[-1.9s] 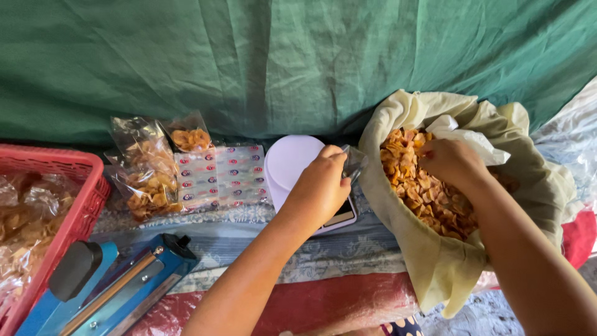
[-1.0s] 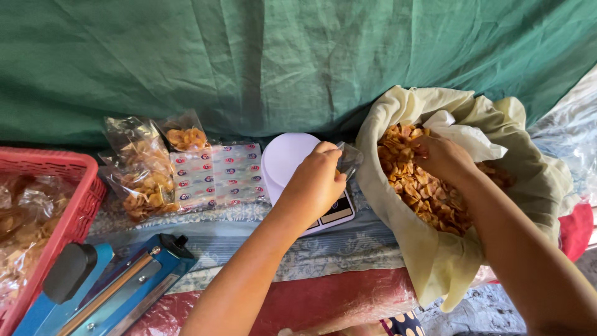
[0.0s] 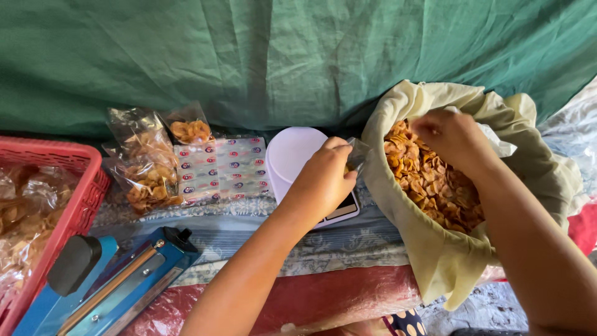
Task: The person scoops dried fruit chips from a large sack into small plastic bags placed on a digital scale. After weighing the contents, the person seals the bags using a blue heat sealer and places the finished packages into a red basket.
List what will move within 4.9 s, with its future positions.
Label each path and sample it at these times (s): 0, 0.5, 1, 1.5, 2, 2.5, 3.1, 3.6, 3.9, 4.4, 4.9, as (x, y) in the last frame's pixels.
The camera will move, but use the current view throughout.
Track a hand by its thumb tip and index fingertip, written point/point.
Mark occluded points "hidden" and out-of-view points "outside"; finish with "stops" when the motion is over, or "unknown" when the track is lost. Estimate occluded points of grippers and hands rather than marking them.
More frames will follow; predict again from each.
right hand: (414, 135)/(411, 125) (429, 142)/(431, 135) (414, 129)/(406, 121) (431, 129)/(434, 124) (391, 147)/(395, 138) (426, 161)/(426, 155) (401, 151)/(398, 143) (426, 167)/(427, 165) (418, 147)/(414, 140) (417, 137)/(419, 131) (422, 147)/(422, 142)

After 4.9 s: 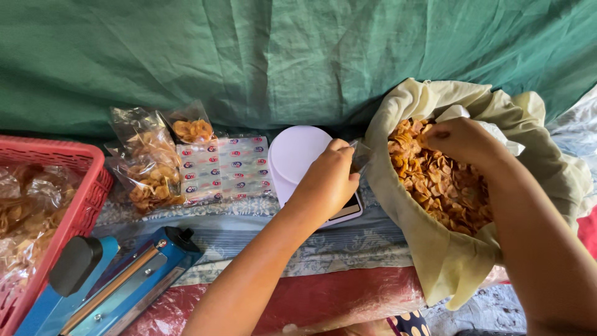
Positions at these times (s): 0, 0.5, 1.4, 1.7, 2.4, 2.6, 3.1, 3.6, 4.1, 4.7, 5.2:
small clear plastic bag: (359, 156) (362, 157) (343, 141) (349, 149) (350, 150) (348, 149) (350, 149) stops
left hand: (355, 175)/(356, 152) (357, 173)/(356, 154) (340, 157)/(336, 133) (341, 163)/(340, 144) (345, 166)/(343, 142) (343, 165)/(342, 143) (342, 164)/(341, 146) (344, 166)/(343, 148) (347, 170)/(346, 153) (346, 166)/(345, 146) (345, 166)/(344, 145)
right hand: (427, 146)/(427, 141) (407, 145)/(406, 138) (424, 141)/(426, 138) (423, 143)/(426, 140) (401, 136)/(388, 123) (425, 132)/(424, 129) (435, 141)/(432, 132) (436, 138)/(432, 121) (408, 142)/(407, 130) (428, 208)/(450, 172) (441, 160)/(440, 152)

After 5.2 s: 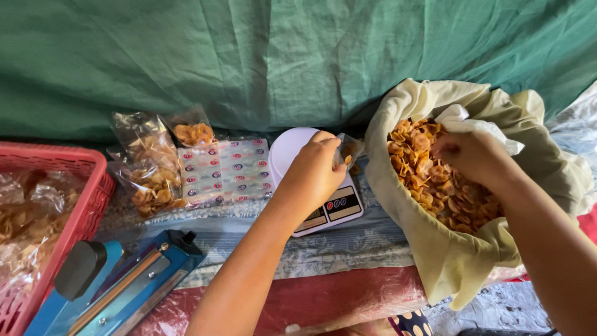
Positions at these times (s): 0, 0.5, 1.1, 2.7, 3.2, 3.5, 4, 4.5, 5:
small clear plastic bag: (349, 151) (347, 151) (309, 158) (185, 254) (147, 300) (143, 310) (221, 245) (293, 194) (260, 217)
green bottle with candle: hidden hidden hidden hidden hidden outside outside (216, 130) (201, 116)
left hand: (342, 164)/(340, 144) (338, 166)/(338, 147) (307, 164)/(303, 142) outside unknown
right hand: (438, 157)/(437, 148) (425, 163)/(423, 157) (323, 149)/(314, 140) (190, 262)/(194, 248) (143, 308)/(149, 293) (130, 325)/(132, 307) (223, 248)/(226, 234) (300, 190)/(302, 183) (248, 156)/(241, 141)

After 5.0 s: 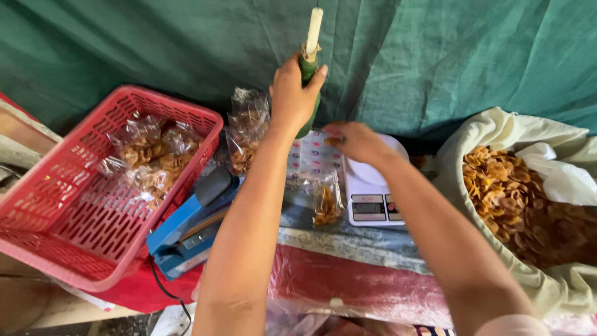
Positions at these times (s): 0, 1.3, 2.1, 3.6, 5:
small clear plastic bag: (325, 203) (325, 203) (325, 203) (325, 176) (416, 156)
green bottle with candle: (306, 98) (335, 119) stops
left hand: (325, 68)/(311, 59) (352, 103)/(349, 94) (329, 154)/(315, 142) (325, 171)/(319, 167) (406, 146)/(419, 136)
right hand: (328, 145)/(324, 131) (324, 140)/(348, 112) (327, 138)/(350, 111) (337, 170)/(334, 155) (503, 154)/(504, 146)

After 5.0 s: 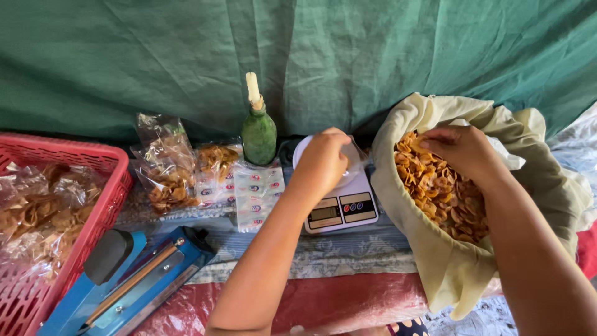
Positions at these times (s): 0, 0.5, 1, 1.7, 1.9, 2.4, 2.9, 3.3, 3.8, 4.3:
dried fruit chip: (424, 144) (357, 145) hidden hidden hidden hidden hidden hidden hidden hidden
left hand: (337, 153)/(348, 141) (341, 156)/(351, 143) (338, 151)/(346, 135) (341, 153)/(349, 140) (340, 151)/(349, 139) (341, 155)/(350, 142) (336, 150)/(345, 136) (333, 150)/(342, 136) (340, 156)/(347, 141) (330, 146)/(339, 130)
right hand: (422, 144)/(422, 137) (367, 144)/(360, 134) (392, 136)/(390, 126) (419, 147)/(419, 140) (433, 161)/(434, 148) (420, 143)/(417, 132) (418, 146)/(415, 138) (441, 172)/(439, 165) (384, 150)/(379, 141) (437, 161)/(436, 157)

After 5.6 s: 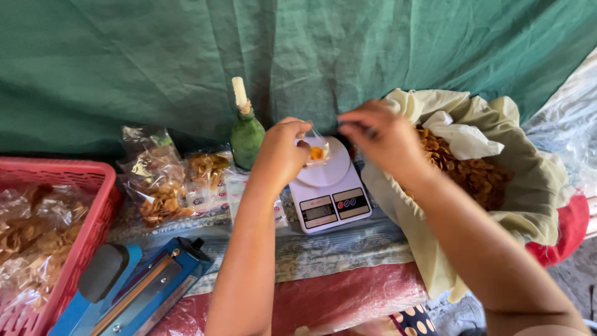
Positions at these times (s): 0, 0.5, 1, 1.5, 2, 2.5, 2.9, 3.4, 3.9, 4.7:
small clear plastic bag: (315, 148) (320, 148) (327, 154) (324, 148) (325, 151) (325, 151) (321, 148) (320, 149) (326, 152) (321, 152)
dried fruit chip: hidden hidden hidden hidden hidden hidden hidden (418, 162) (338, 140) (314, 139)
left hand: (303, 143)/(309, 127) (307, 143)/(315, 127) (311, 147)/(320, 132) (310, 143)/(319, 127) (312, 145)/(321, 131) (309, 148)/(316, 131) (306, 144)/(314, 128) (307, 145)/(314, 130) (314, 149)/(317, 130) (307, 148)/(314, 136)
right hand: (348, 131)/(345, 119) (425, 171)/(429, 165) (347, 145)/(349, 136) (413, 151)/(416, 147) (410, 152)/(415, 147) (354, 137)/(353, 129) (418, 173)/(414, 164) (418, 163)/(419, 160) (351, 136)/(345, 131) (326, 142)/(317, 132)

